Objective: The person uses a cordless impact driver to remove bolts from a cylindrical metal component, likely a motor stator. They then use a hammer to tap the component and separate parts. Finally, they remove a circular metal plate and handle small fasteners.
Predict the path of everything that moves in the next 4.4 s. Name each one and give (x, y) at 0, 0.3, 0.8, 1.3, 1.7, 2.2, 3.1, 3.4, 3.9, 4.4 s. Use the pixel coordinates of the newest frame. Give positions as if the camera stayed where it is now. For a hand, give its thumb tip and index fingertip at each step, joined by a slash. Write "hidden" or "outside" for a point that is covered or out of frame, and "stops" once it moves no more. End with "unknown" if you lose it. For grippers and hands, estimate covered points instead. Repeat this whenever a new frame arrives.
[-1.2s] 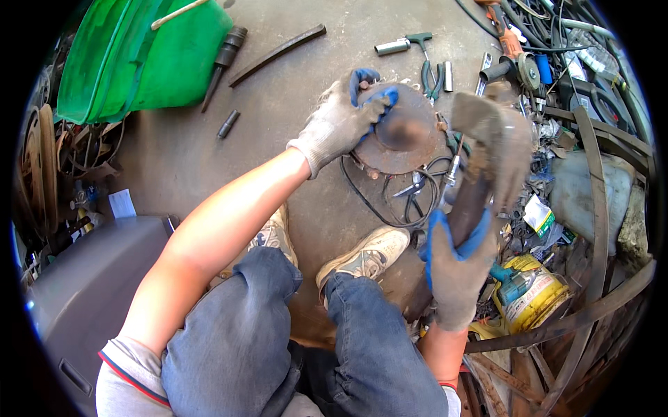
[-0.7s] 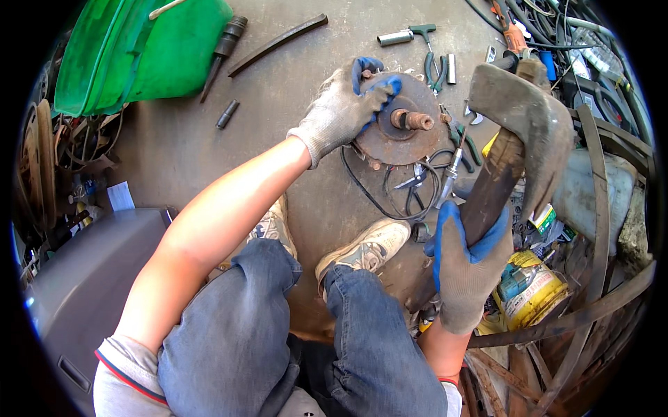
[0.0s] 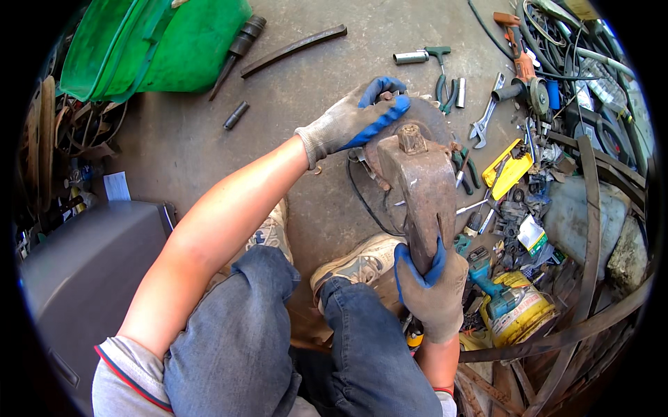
rusty claw hammer: (423, 198) (414, 193) (403, 197) (440, 214) (438, 214) (485, 138) (381, 313) (381, 311) (381, 311) hidden
rusty cylindrical motor with shaft: (412, 136) (419, 146) (415, 140) (415, 145) (413, 141) (410, 143) (451, 177) (460, 191) (457, 191) (449, 192)
teal cordless impact driver: (491, 287) (491, 287) (491, 287) (491, 287) (491, 287) (491, 287) (491, 287) (491, 287) (491, 278) (524, 271)
left hand: (406, 101)/(402, 94) (409, 105)/(404, 97) (404, 103)/(400, 94) (404, 105)/(401, 96) (407, 106)/(400, 96) (396, 140)/(387, 96) (410, 138)/(426, 118) (420, 149)/(435, 104) (404, 131)/(421, 118) (509, 153)/(555, 139)
right hand: (402, 261)/(422, 233) (399, 238)/(417, 221) (392, 248)/(407, 227) (415, 257)/(433, 240) (415, 254)/(427, 242) (464, 188)/(470, 173) (362, 323)/(364, 323) (384, 311)/(389, 307) (486, 260)/(489, 258) (490, 245)/(502, 222)

